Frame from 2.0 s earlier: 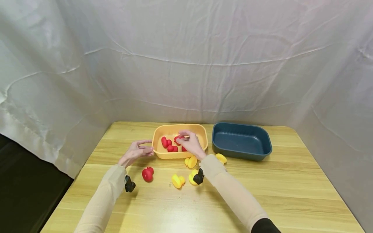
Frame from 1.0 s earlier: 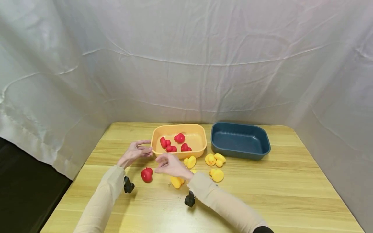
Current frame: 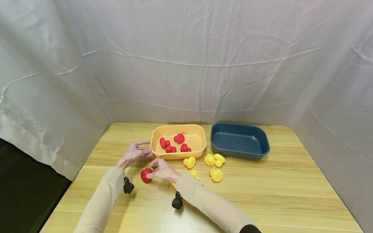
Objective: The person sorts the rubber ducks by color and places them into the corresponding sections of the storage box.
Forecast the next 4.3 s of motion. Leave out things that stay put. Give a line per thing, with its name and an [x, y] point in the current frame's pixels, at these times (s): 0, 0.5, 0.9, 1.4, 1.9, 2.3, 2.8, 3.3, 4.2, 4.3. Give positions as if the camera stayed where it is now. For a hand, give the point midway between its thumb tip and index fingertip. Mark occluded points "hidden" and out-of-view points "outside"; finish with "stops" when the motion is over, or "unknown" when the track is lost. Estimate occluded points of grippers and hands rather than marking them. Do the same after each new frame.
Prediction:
red rubber duck: [146, 175] [146, 175] [146, 175] [147, 177] [147, 175] [147, 174] [153, 170] [161, 156] [188, 134] hidden
right hand: [150, 172] [149, 173] [149, 173] [148, 175] [147, 176] [148, 176] [153, 171] [162, 155] [187, 134] unknown

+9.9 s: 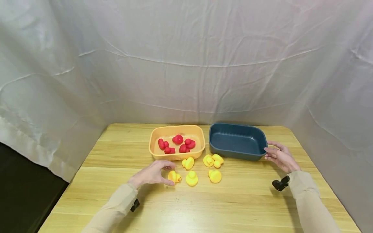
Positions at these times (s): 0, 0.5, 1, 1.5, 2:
yellow rubber duck: [174, 177] [174, 177] [175, 171] [181, 158] [191, 138]
left hand: [177, 176] [177, 179] [178, 172] [183, 159] [192, 140]

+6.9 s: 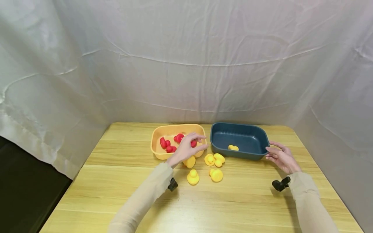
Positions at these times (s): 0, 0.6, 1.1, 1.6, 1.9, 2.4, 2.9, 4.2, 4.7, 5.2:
yellow rubber duck: [193, 177] [193, 177] [193, 177] [193, 177] [193, 177] [193, 177] [193, 178] [192, 168] [197, 163] [201, 155]
left hand: [207, 143] [202, 156] [196, 167] [194, 171] [195, 174] [197, 175] [197, 175] [195, 163] [198, 158] [203, 151]

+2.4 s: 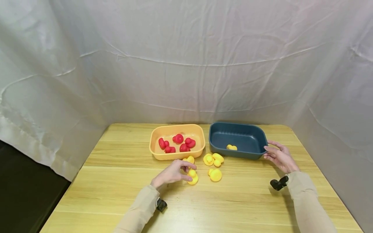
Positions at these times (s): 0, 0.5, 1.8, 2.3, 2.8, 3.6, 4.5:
yellow rubber duck: [192, 177] [192, 178] [190, 167] [195, 163] [200, 154] [207, 141] hidden
left hand: [196, 175] [196, 175] [194, 163] [197, 158] [201, 151] [208, 137] unknown

